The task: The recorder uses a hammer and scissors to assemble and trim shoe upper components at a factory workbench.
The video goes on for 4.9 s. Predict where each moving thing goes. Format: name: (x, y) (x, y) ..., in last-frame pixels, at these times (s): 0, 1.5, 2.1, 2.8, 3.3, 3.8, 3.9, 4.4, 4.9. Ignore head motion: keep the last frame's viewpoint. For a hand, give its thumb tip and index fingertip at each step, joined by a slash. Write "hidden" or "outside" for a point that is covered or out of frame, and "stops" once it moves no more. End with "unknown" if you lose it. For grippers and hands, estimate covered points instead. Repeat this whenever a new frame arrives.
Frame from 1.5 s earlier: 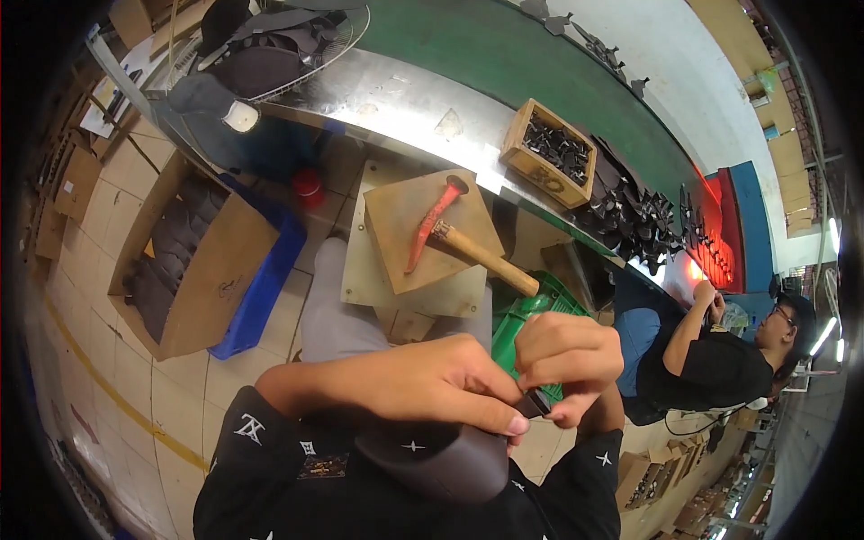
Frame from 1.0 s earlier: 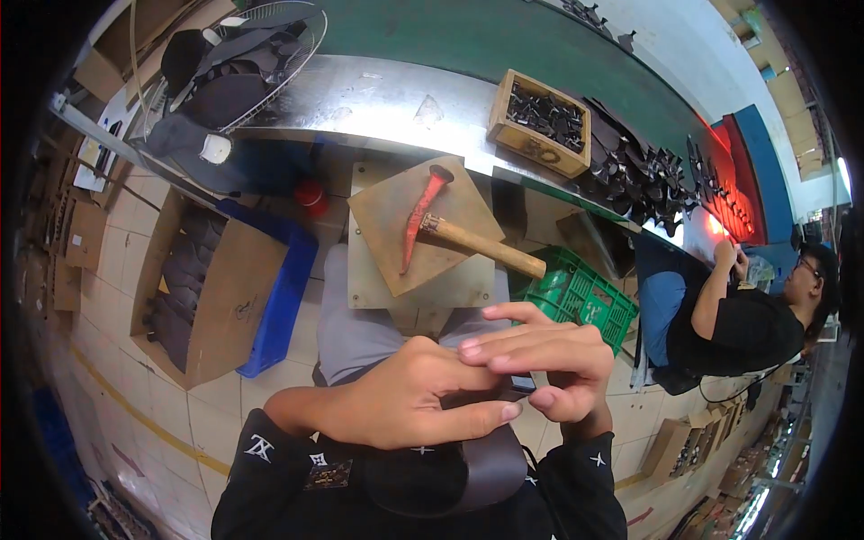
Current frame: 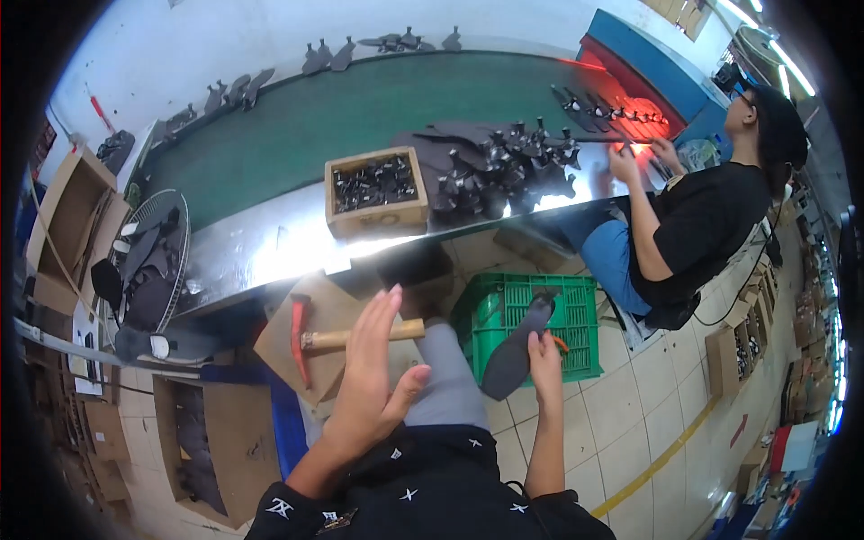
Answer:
red-headed hammer with wooden handle: (337, 339) (350, 327) (482, 364) (465, 354) (498, 307) (427, 340) (416, 337) (348, 274) (312, 293)
dark high-heel shoe sole: (518, 348) (525, 331) stops
dark high-heel shoe sole: hidden (299, 430) (302, 341) (302, 341) (302, 341) (302, 341) (302, 341) (324, 373) (341, 383)
small black heel tip with pin: hidden hidden hidden hidden (404, 318) (342, 361) (334, 358) (310, 297) hidden
left hand: (433, 372)/(397, 300) (264, 368)/(250, 341) (352, 190)/(345, 185) (337, 185)/(331, 183) (384, 333)/(379, 311) (329, 373)/(330, 353) (320, 366)/(334, 351) (301, 306)/(289, 290) (314, 323)/(304, 308)
right hand: (525, 336)/(529, 334) (396, 337)/(388, 292) (464, 367)/(462, 356) (454, 360)/(457, 345) (434, 332)/(426, 301) (356, 375)/(350, 355) (342, 374)/(341, 355) (322, 305)/(321, 293) (319, 311)/(308, 298)

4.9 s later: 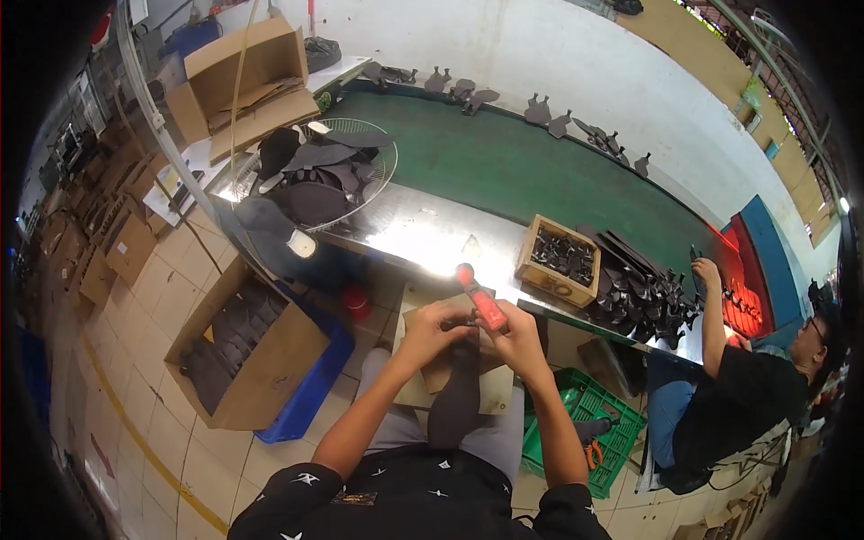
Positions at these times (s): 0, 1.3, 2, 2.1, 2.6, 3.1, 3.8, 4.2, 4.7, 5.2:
red-headed hammer with wooden handle: (486, 308) (513, 344) (503, 331) (472, 341) (482, 354) stops
orange-handled pliers: (593, 452) (593, 452) (593, 452) (593, 452) (593, 452) (583, 453) (586, 469) (608, 441) (574, 459) (574, 449)
dark high-heel shoe sole: (458, 389) (461, 391) (459, 435) (463, 452) (463, 466) (486, 446) (500, 467) (498, 490) (508, 495) (508, 489)
left hand: (469, 331)/(467, 313) (473, 344)/(463, 289) (471, 383)/(470, 384) (476, 411)/(467, 419) (495, 440)/(502, 448) (508, 411)/(506, 426) (534, 431)/(527, 445) (536, 449)/(530, 462) (540, 457)/(534, 464) (536, 449)/(530, 455)
right hand: (484, 325)/(484, 309) (510, 376)/(519, 348) (514, 357)/(520, 333) (486, 364)/(484, 337) (548, 398)/(543, 389) (571, 458)/(588, 450) (589, 475)/(592, 460) (592, 449)/(588, 433) (569, 486)/(571, 476) (579, 477)/(576, 463)

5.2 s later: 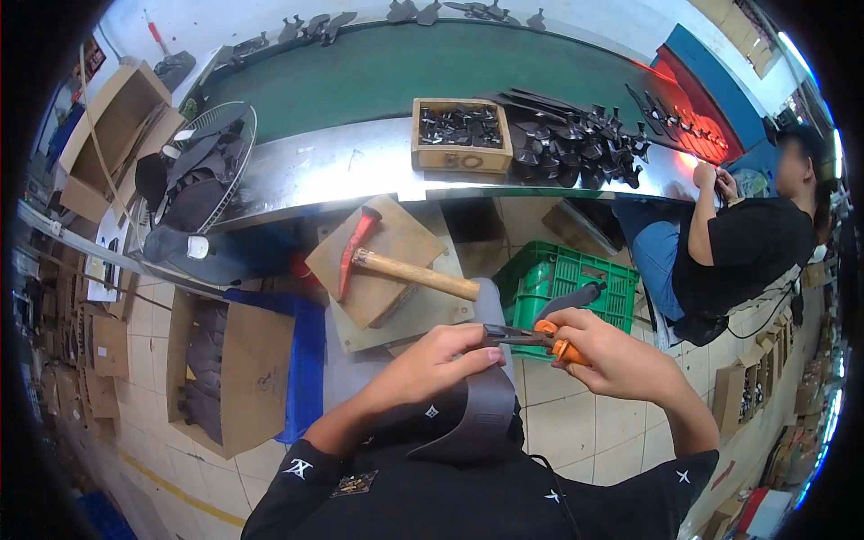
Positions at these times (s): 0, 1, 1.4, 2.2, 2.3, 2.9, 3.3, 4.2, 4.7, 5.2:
red-headed hammer with wooden handle: (393, 267) (393, 267) (393, 267) (393, 267) (393, 267) (393, 267) (393, 267) (393, 267) (482, 268) (541, 316)
orange-handled pliers: (543, 339) (541, 325) (539, 323) (571, 330) (588, 323) (599, 321) stops
dark high-heel shoe sole: (483, 409) (481, 396) (479, 391) (475, 402) (472, 402) (215, 117) hidden hidden hidden hidden
dark high-heel shoe sole: hidden hidden hidden hidden hidden hidden hidden (321, 278) (367, 284) (376, 291)
left hand: (494, 353)/(495, 360) (492, 340)/(492, 348) (490, 330)/(496, 349) (496, 352)/(499, 371) (493, 350)/(499, 369) (166, 164)/(174, 163) (196, 195)/(181, 185) (381, 302)/(326, 226) (352, 228)/(314, 201) (373, 229)/(347, 238)
right hand: (565, 369)/(555, 353) (544, 355)/(556, 335) (534, 356)/(555, 338) (569, 363)/(581, 350) (577, 342)/(584, 336) (599, 340)/(605, 336) (604, 189)/(605, 183) (455, 265)/(450, 198) (494, 314)/(500, 314) (518, 327)/(511, 345)

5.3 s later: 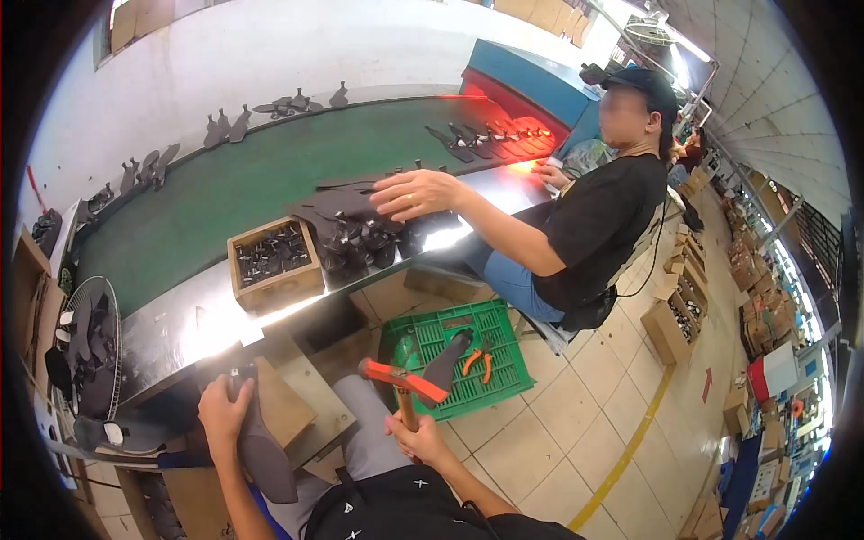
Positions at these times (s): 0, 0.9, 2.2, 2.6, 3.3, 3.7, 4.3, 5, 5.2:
red-headed hammer with wooden handle: (404, 397) (443, 411) (311, 346) (247, 357) (232, 400) (261, 405) (255, 418) (271, 375) (263, 401)
dark high-heel shoe sole: (259, 439) (262, 456) (264, 457) (293, 448) (301, 450) (300, 449) (300, 448) (312, 475) (346, 501)
small black heel tip with pin: hidden hidden (272, 390) (237, 389) hidden hidden hidden hidden hidden
left hand: (245, 381)/(227, 394) (244, 252)/(246, 251) (224, 399)/(192, 366) (245, 405)/(236, 394) (250, 412)/(237, 396) (247, 414)/(238, 398) (260, 418)/(192, 387) (275, 458)/(270, 439) (301, 490)/(304, 475)
right hand: (388, 418)/(392, 433) (412, 427)/(418, 441) (281, 397)/(280, 385) (246, 393)/(243, 380) (254, 408)/(240, 396) (286, 437)/(273, 405) (273, 448)/(254, 415) (293, 394)/(280, 364) (291, 413)/(265, 388)

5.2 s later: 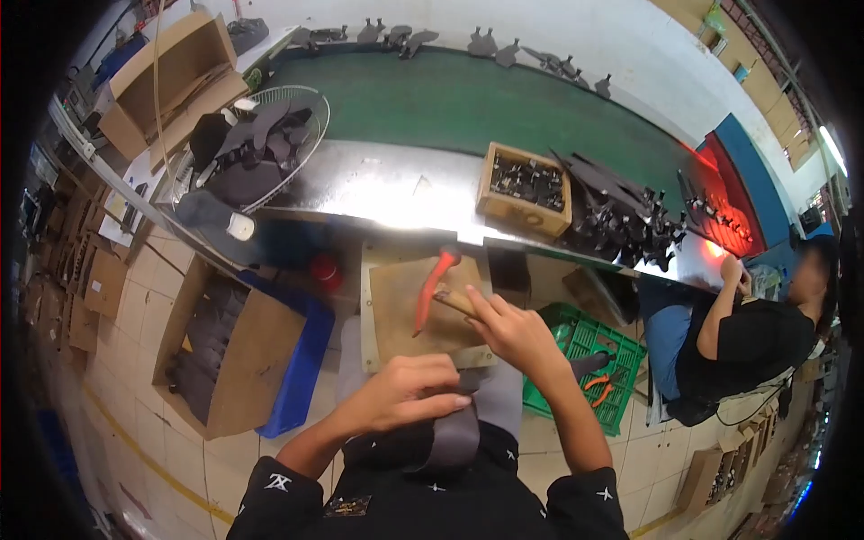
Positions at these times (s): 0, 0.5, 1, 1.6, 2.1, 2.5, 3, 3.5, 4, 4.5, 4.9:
red-headed hammer with wooden handle: (455, 301) (455, 319) (455, 319) (455, 319) (455, 319) (455, 319) (455, 319) (455, 319) (532, 343) (563, 396) (553, 380)
dark high-heel shoe sole: (455, 432) (476, 455) (510, 459) (496, 458) (489, 438) (249, 102) hidden hidden hidden hidden hidden
dark high-heel shoe sole: hidden hidden hidden hidden hidden hidden (682, 185) (376, 398) (448, 366) (465, 380) (465, 380)
left hand: (456, 403)/(467, 391) (495, 418)/(499, 433) (525, 427)/(526, 442) (507, 420)/(508, 440) (505, 388)/(509, 406) (202, 150)/(174, 152) (352, 245)/(327, 208) (431, 301)/(404, 244) (434, 273)/(404, 238) (494, 152)/(494, 152) (489, 170)/(489, 168)
right hand: (473, 327)/(471, 292) (527, 389)/(477, 393) (566, 405)/(514, 412) (550, 398)/(501, 408) (545, 379)/(491, 370) (578, 314)/(565, 308) (667, 189)/(670, 168) (457, 322)/(504, 268) (525, 376)/(541, 381) (551, 406)/(561, 394) (543, 388)/(542, 392)

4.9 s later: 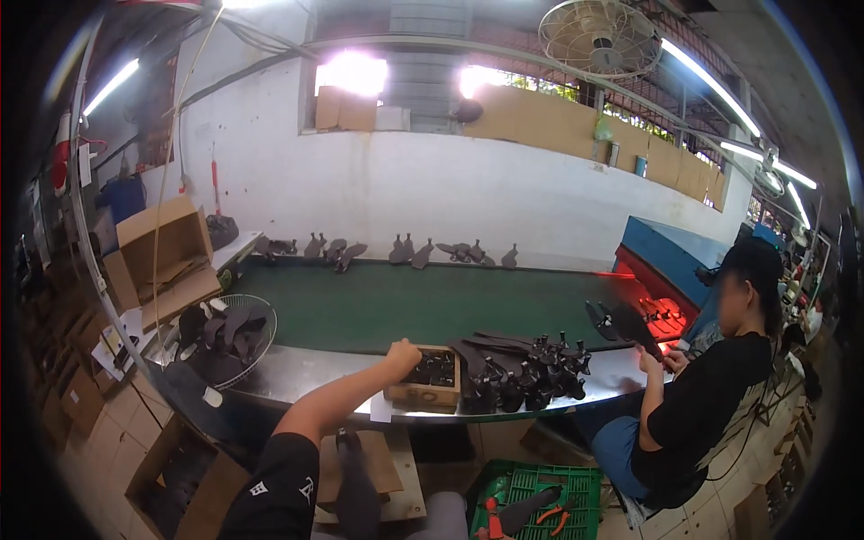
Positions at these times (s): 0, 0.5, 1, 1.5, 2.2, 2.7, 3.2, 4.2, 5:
red-headed hammer with wooden handle: (493, 521) (500, 482) (461, 437) (430, 450) (364, 432) (355, 435) (370, 443) (375, 460) (323, 466)
dark high-heel shoe sole: (355, 486) (355, 486) (355, 486) (355, 486) (370, 500) (368, 505) (367, 504) (368, 508) outside
small black heel tip with pin: hidden (431, 352) (396, 423) (375, 462) hidden hidden hidden hidden hidden
left hand: (407, 363)/(407, 361) (421, 362)/(422, 354) (382, 428)/(386, 404) (364, 464)/(356, 419) (355, 448)/(353, 437) (357, 450)/(352, 435) (358, 454)/(357, 442) (360, 462)/(357, 439) outside
right hand: (482, 529)/(486, 534) (477, 486)/(471, 486) (415, 432)/(417, 420) (382, 466)/(384, 455) (365, 445)/(362, 430) (362, 442)/(359, 431) (376, 463)/(376, 443) (376, 481)/(374, 460) (344, 525)/(345, 519)

